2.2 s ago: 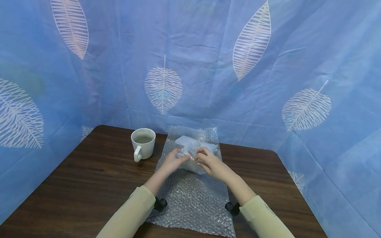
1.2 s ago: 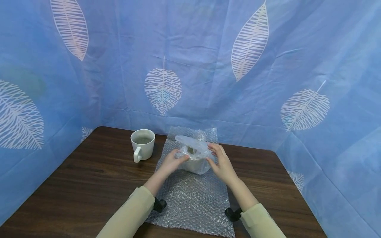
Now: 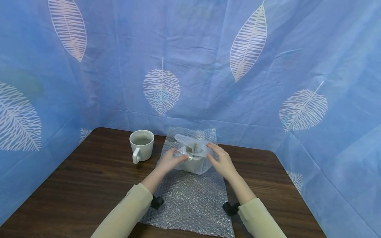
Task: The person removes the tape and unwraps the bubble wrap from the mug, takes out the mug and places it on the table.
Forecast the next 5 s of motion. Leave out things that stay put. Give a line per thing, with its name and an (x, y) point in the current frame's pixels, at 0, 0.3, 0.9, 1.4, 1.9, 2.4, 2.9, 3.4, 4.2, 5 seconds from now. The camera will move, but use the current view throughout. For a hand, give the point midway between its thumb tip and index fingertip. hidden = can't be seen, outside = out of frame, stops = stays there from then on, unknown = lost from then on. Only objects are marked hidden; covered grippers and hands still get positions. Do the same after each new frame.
bubble wrap sheet: (195, 156) (195, 156) (197, 156) (198, 155) (200, 157) (201, 157) stops
right hand: (211, 149) (209, 147) (215, 144) (224, 145) (232, 151) (233, 157) (235, 158) (235, 159) (237, 158) (241, 159)

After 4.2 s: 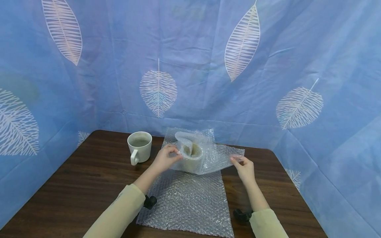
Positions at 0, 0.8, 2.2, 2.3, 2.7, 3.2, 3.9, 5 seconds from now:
bubble wrap sheet: (201, 158) (201, 158) (198, 162) (197, 162) (197, 165) (196, 168) (195, 172) (194, 174)
left hand: (185, 157) (185, 156) (178, 173) (177, 174) (176, 179) (179, 188) (183, 192) unknown
right hand: (235, 157) (238, 158) (245, 169) (243, 171) (237, 179) (231, 187) (229, 192) (226, 195)

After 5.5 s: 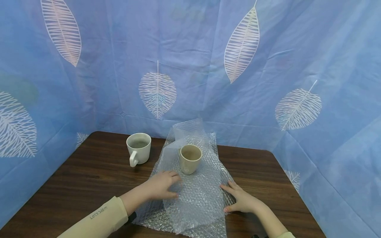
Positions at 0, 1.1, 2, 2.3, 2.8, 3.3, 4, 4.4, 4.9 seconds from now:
left hand: (185, 188) (178, 164) (175, 161) (175, 163) (173, 165) (177, 168) unknown

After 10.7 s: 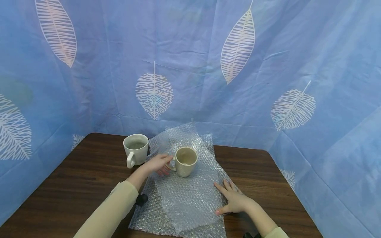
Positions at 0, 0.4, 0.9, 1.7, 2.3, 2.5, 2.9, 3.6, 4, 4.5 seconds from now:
beige mug: (186, 162) (186, 162) (187, 162) (186, 162) (185, 163) (184, 161) (184, 161) (180, 157) (177, 153) (172, 149)
left hand: (175, 161) (175, 163) (175, 165) (176, 166) (175, 167) (175, 166) (174, 166) (170, 162) (166, 159) (160, 155)

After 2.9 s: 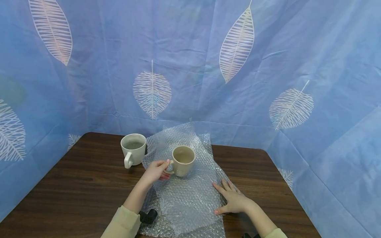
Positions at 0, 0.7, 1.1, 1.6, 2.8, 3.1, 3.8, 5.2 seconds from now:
beige mug: (183, 161) (179, 157) (175, 153) (170, 149) (145, 140) (140, 138) (126, 136) (106, 136)
left hand: (173, 166) (169, 162) (165, 159) (158, 155) (134, 148) (129, 148) (116, 146) (99, 147)

